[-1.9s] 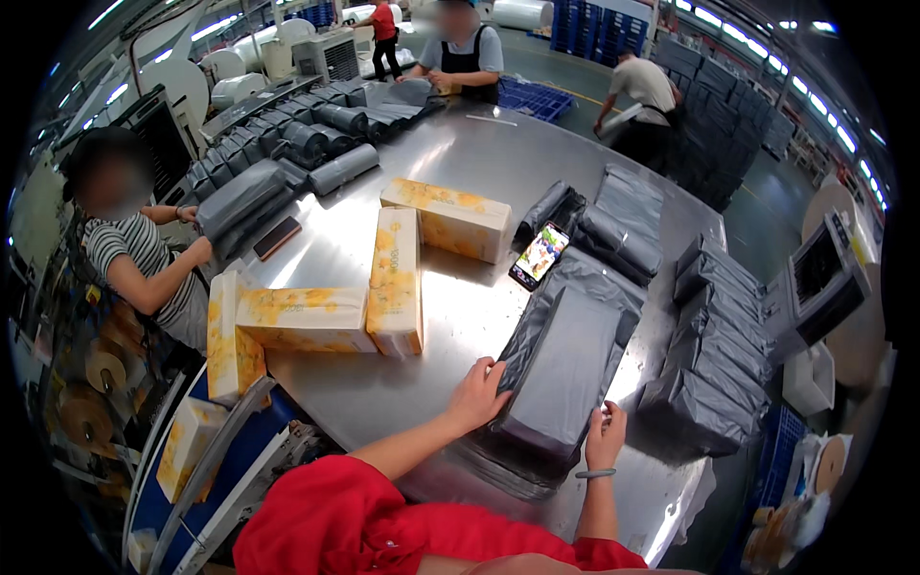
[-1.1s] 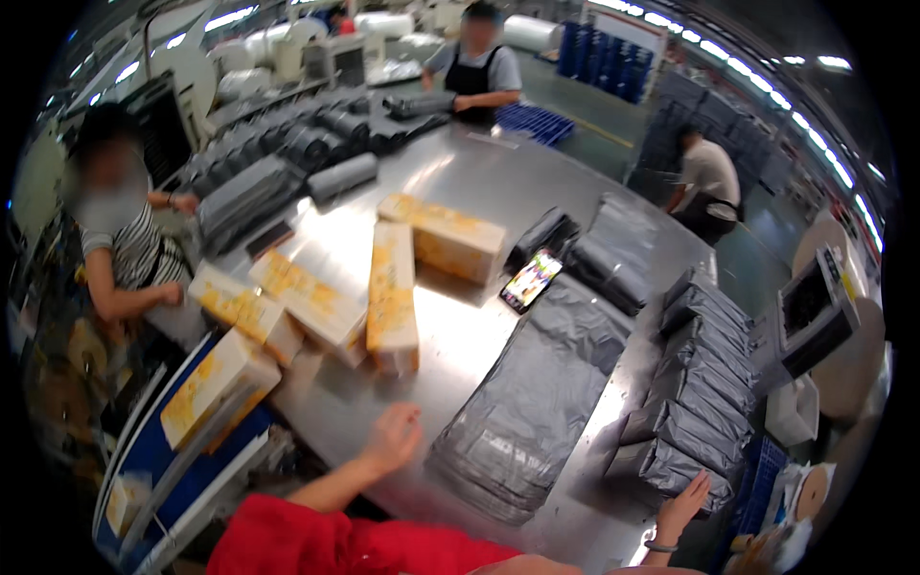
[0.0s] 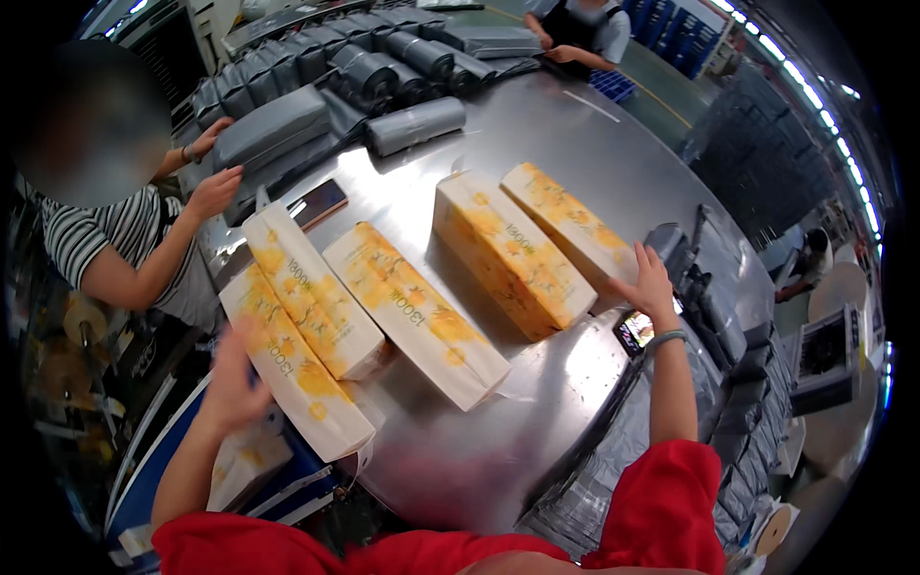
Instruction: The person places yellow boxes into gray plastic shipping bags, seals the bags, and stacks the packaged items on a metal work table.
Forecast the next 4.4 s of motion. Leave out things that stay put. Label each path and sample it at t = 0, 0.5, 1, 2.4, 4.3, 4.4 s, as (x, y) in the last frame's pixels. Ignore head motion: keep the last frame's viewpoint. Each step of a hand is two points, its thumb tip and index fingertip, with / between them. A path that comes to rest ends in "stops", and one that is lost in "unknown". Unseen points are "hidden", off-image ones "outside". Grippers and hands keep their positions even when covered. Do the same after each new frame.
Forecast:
yellow floral box: (572, 230) (556, 197) (603, 146) (621, 162) stops
yellow floral box: (513, 256) (533, 224) (594, 166) stops
yellow floral box: (417, 313) (498, 261) (563, 173) (577, 194) stops
yellow floral box: (316, 292) (412, 229) (495, 150) (505, 150) stops
yellow floral box: (295, 362) (401, 315) (498, 205) (504, 214) stops
yellow floral box: (247, 463) (247, 463) (247, 463) (478, 400) (484, 461) (482, 462)
left hand: (273, 374)/(275, 342) (391, 296)/(398, 303) (509, 217)/(481, 194) (492, 415)/(480, 345) (506, 460)/(503, 411) (506, 460)/(504, 410)
right hand: (616, 283)/(634, 241) (610, 263)/(621, 228) (602, 227)/(607, 208) unknown

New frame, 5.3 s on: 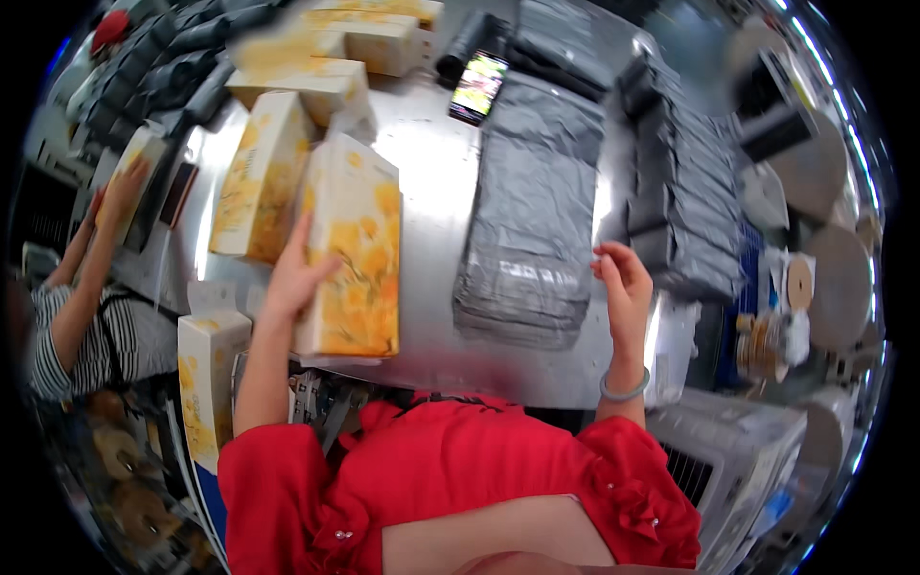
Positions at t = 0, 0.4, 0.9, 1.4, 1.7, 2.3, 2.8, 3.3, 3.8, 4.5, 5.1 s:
yellow floral box: (349, 244) (536, 324) (518, 331) (516, 349) hidden hidden hidden hidden hidden hidden hidden
yellow floral box: (263, 175) (263, 175) (263, 175) (263, 175) (263, 175) (263, 175) (263, 175) (263, 175) (263, 175) (263, 175) (462, 222)
gray plastic shipping bag: (529, 216) (529, 216) (561, 162) (539, 224) (534, 242) (546, 219) (539, 235) (549, 222) (544, 203) (668, 294) (686, 305)
left hand: (337, 257)/(315, 211) (481, 322)/(483, 298) (510, 212)/(508, 208) (467, 339)/(462, 333) (484, 339)/(466, 341) (573, 338)/(569, 325) (387, 455)/(387, 446) (489, 303)/(487, 299) (492, 236)/(484, 207) (354, 218)/(323, 183) (440, 255)/(421, 210)
right hand: (606, 260)/(600, 247) (576, 327)/(587, 297) (578, 253)/(580, 242) (560, 336)/(566, 333) (570, 333)/(569, 329) (575, 338)/(570, 338) (594, 354)/(588, 336) (596, 311)/(597, 310) (584, 248)/(598, 244) (707, 319)/(718, 281) (594, 278)/(592, 247)

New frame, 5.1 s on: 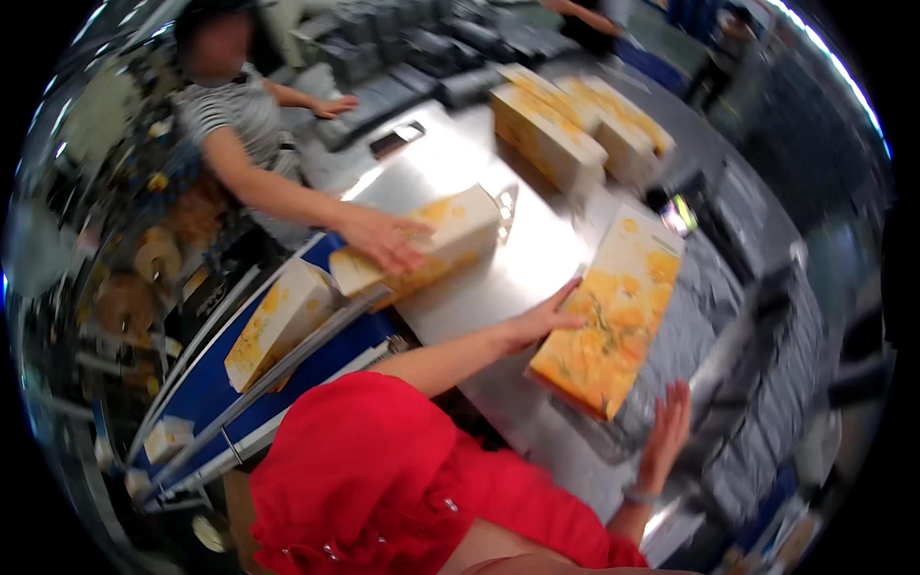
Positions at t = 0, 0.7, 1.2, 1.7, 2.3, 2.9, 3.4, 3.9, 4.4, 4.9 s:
yellow floral box: (611, 309) (591, 426) (600, 420) (583, 443) hidden hidden hidden hidden hidden hidden
gray plastic shipping bag: (683, 338) (672, 312) (689, 304) (663, 345) (648, 347) (644, 347) (665, 339) (665, 326) (721, 430) (720, 431)
left hand: (585, 322)/(584, 284) (628, 339)/(628, 332) (647, 332)/(649, 329) (576, 401)/(578, 395) (598, 468)/(598, 457) (547, 462)/(549, 459) (563, 394)/(574, 394) (610, 351)/(608, 341) (621, 478)/(655, 444) (552, 327)/(559, 290)
right hand: (675, 408)/(684, 385) (663, 396)/(665, 389) (674, 395)/(676, 392) (624, 448)/(628, 450) (614, 460)/(613, 462) (609, 471)/(602, 460) (643, 445)/(637, 434) (662, 390)/(661, 395) (677, 485)/(691, 448) (743, 468)/(762, 436)

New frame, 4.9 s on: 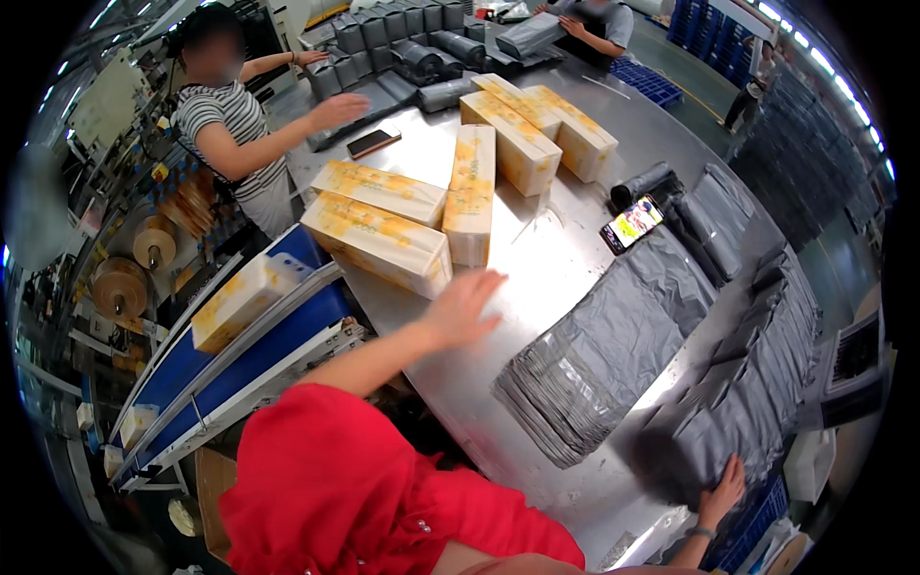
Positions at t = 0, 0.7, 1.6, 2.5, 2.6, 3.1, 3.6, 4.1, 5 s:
yellow floral box: (470, 194) (508, 242) (544, 423) (494, 456) hidden hidden hidden hidden hidden
gray plastic shipping bag: (690, 448) (720, 416) (720, 416) (720, 416) (720, 416) (720, 416) (720, 416) (720, 416) hidden
gray plastic shipping bag: (604, 345) (604, 345) (642, 314) (585, 380) (553, 399) (612, 357) (610, 352) (624, 348) (692, 390)
left hand: (498, 317)/(506, 280) (508, 255)/(507, 203) (566, 345)/(564, 344) (476, 416)/(478, 407) (446, 423)/(451, 415) (563, 471)/(563, 464) (380, 407)/(392, 400) (544, 383)/(536, 375) (626, 434)/(650, 403)
right hand: (714, 491)/(737, 456) (604, 415)/(626, 395) (620, 399)/(627, 391) (539, 473)/(544, 472) (508, 491)/(511, 489) (558, 474)/(555, 472) (589, 482)/(596, 454) (621, 446)/(620, 444) (679, 456)/(684, 426)

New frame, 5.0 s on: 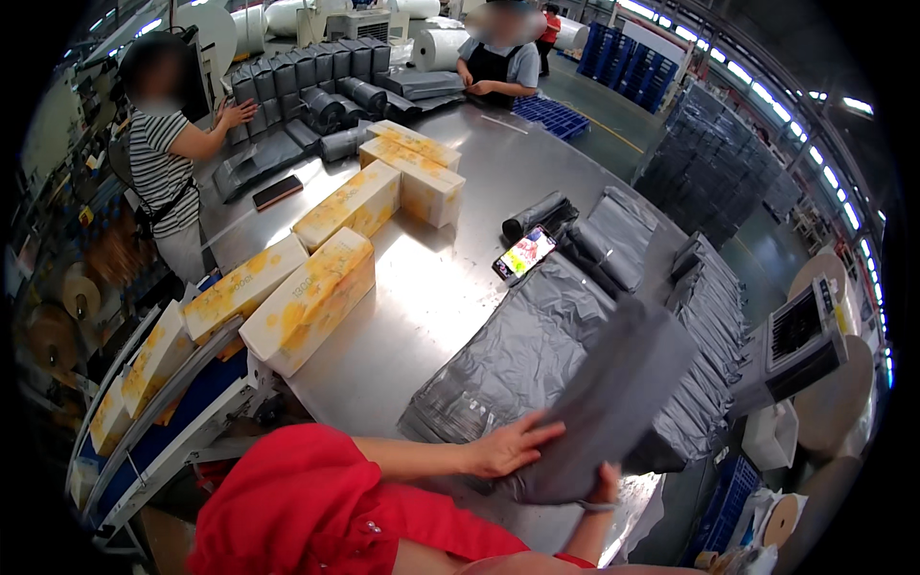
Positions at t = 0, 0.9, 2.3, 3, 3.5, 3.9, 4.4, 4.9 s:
yellow floral box: (348, 206) (379, 185) (459, 447) (459, 445) (460, 452) (439, 474) hidden hidden
gray plastic shipping bag: (604, 402) (640, 460) stops
gray plastic shipping bag: (503, 352) (503, 352) (533, 322) (527, 317) (541, 338) (510, 369) (501, 388) (505, 387)
left hand: (536, 454)/(556, 422) (376, 198)/(399, 168) (475, 370)/(478, 359) (478, 370)/(491, 364) (477, 383)/(480, 372) (425, 431)/(426, 425) (397, 457)/(382, 449) (477, 495)/(484, 485)
right hand: (602, 467)/(604, 438) (582, 523)/(611, 505) (544, 401)/(549, 395) (542, 407)/(550, 402) (526, 426)/(531, 428) (486, 480)/(491, 478) (479, 497)/(505, 489) (480, 497)/(474, 500)

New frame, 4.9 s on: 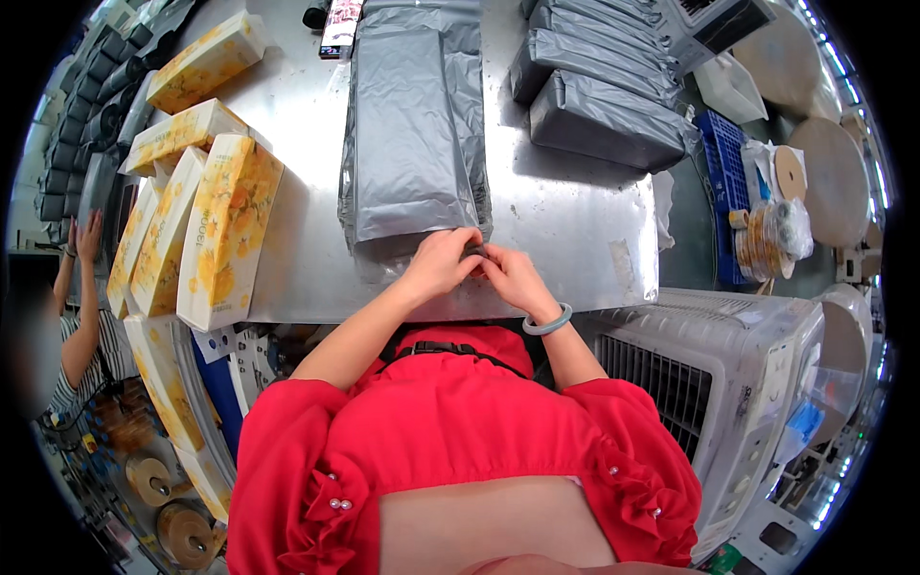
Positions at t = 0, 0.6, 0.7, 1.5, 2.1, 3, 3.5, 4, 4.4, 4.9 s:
yellow floral box: (230, 230) (230, 230) (230, 230) (230, 230) (236, 225) (436, 224) (435, 211) (441, 232) (443, 229) hidden
gray plastic shipping bag: (410, 137) (408, 128) (403, 125) (413, 101) (615, 166) stops
gray plastic shipping bag: hidden hidden hidden hidden (349, 69) (349, 69) (349, 69) (391, 59) (390, 66) (372, 127)
left hand: (477, 258)/(475, 243) (356, 273)/(373, 259) (358, 266)/(373, 255) (361, 138)/(349, 117) (265, 237)/(229, 193) (387, 188)/(387, 165) (357, 238)/(364, 213) (379, 126)/(381, 121) (392, 157)/(384, 157) (377, 262)/(369, 265)
right hand: (483, 259)/(482, 266) (492, 238)/(467, 232) (487, 236)/(466, 231) (437, 120)/(454, 109) (662, 194)/(662, 148) (477, 178)/(483, 153) (505, 243)/(492, 216) (474, 140)/(474, 134) (472, 161)/(481, 156) (484, 252)/(496, 254)

